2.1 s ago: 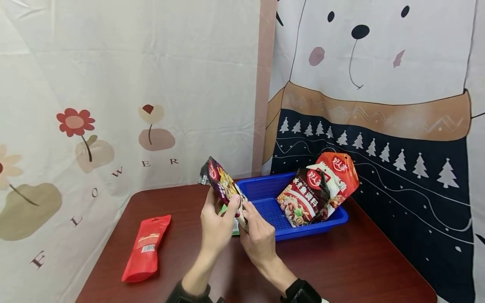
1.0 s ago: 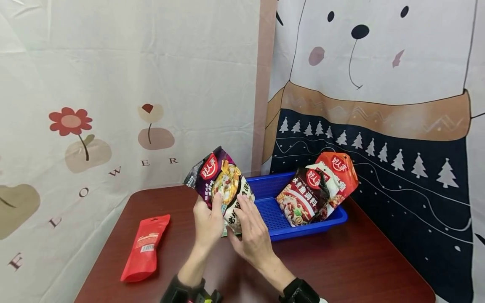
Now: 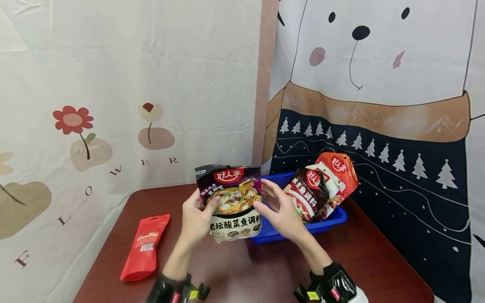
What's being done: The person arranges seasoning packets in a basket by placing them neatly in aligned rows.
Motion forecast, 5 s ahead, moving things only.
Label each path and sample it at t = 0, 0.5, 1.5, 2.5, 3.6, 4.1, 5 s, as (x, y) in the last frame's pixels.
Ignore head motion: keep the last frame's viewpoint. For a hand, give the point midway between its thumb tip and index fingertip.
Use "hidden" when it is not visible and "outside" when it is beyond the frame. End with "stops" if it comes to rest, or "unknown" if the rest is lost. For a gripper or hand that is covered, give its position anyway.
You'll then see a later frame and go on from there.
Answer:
purple and cream seasoning packet: (233, 202) (236, 206) (241, 208) (286, 185) (280, 190) (278, 190) (283, 191)
left hand: (220, 191) (225, 193) (231, 192) (237, 202) (244, 212) stops
right hand: (258, 192) (247, 203) (251, 207) (293, 181) (289, 191) (285, 193) (289, 200)

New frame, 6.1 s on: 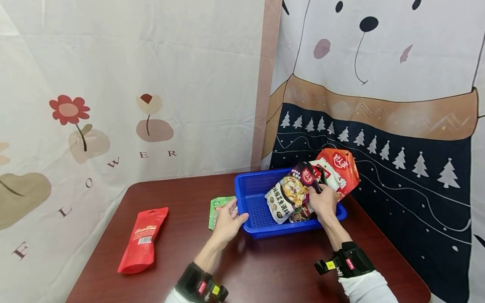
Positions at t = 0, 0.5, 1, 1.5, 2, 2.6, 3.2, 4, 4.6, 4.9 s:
narrow red spice pouch: (143, 239) (143, 239) (143, 239) (143, 239) (143, 239) (143, 239) (143, 239) (144, 238) (154, 240) (159, 227)
left hand: (243, 207) (243, 207) (243, 207) (243, 206) (233, 204) (172, 216) (133, 233) (134, 239) (145, 239) (152, 229)
right hand: (315, 187) (318, 186) (322, 185) (315, 186) (281, 197) (220, 223) (179, 236) (156, 239) (160, 244) (168, 233)

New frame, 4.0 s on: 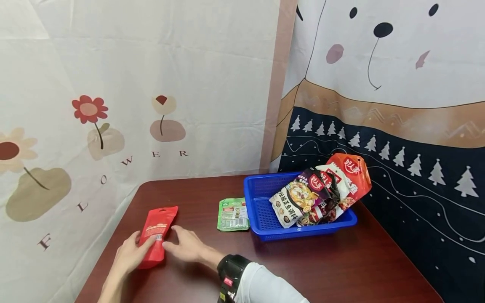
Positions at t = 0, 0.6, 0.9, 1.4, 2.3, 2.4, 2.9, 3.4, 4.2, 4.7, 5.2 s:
narrow red spice pouch: (156, 236) (165, 237) (171, 225) (193, 205) (236, 204) (236, 204) (234, 199) (244, 197) (256, 198) (264, 196) (280, 192)
left hand: (144, 236) (155, 237) (163, 227) (186, 209) (232, 213) (233, 213) (231, 209) (233, 209) (245, 216) (232, 205) (249, 205)
right hand: (166, 237) (170, 242) (177, 232) (204, 214) (248, 214) (249, 214) (251, 208) (255, 196) (258, 198) (270, 193) (287, 188)

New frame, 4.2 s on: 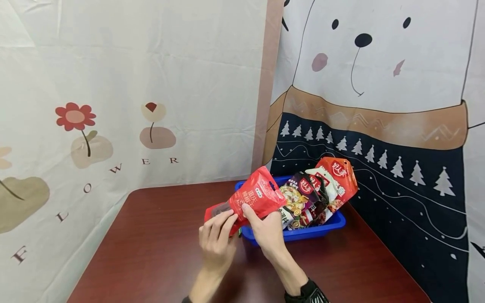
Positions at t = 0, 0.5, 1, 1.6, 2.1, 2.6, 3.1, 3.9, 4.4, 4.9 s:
narrow red spice pouch: (246, 201) (254, 199) (269, 195) (281, 184) (285, 178) (276, 182) (267, 187) (271, 190) (274, 194) (271, 196)
left hand: (237, 219) (223, 210) (240, 209) (253, 197) (240, 197) (242, 209) stops
right hand: (249, 202) (260, 196) (277, 191) (291, 176) (292, 170) (281, 176) (270, 184) (279, 186) (287, 191) (291, 189)

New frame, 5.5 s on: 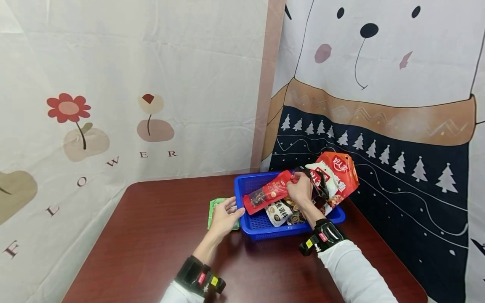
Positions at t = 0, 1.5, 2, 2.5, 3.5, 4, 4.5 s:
small green and orange seasoning packet: (216, 210) (216, 210) (216, 210) (224, 210) (220, 215) (209, 210) (204, 201)
left hand: (241, 204) (194, 211) (192, 213) (207, 212) (212, 217) (199, 212) (195, 203)
right hand: (295, 177) (246, 206) (209, 230) (220, 228) (218, 237) (209, 232) (228, 206)

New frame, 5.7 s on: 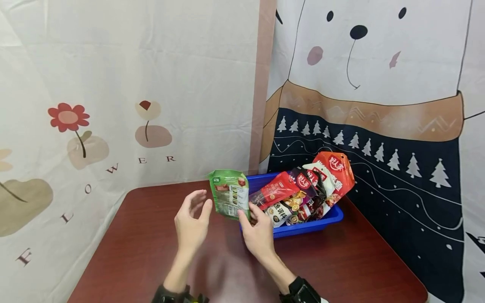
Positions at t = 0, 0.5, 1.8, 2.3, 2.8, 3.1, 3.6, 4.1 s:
small green and orange seasoning packet: (230, 194) (230, 197) (233, 197) (243, 207) (246, 211) (251, 209) (275, 196) (270, 205)
left hand: (210, 196) (229, 193) (222, 195) (231, 201) (237, 202) (237, 197) (238, 208) (240, 212)
right hand: (239, 208) (240, 207) (254, 188) (248, 202) (251, 210) (256, 204) (282, 189) (276, 200)

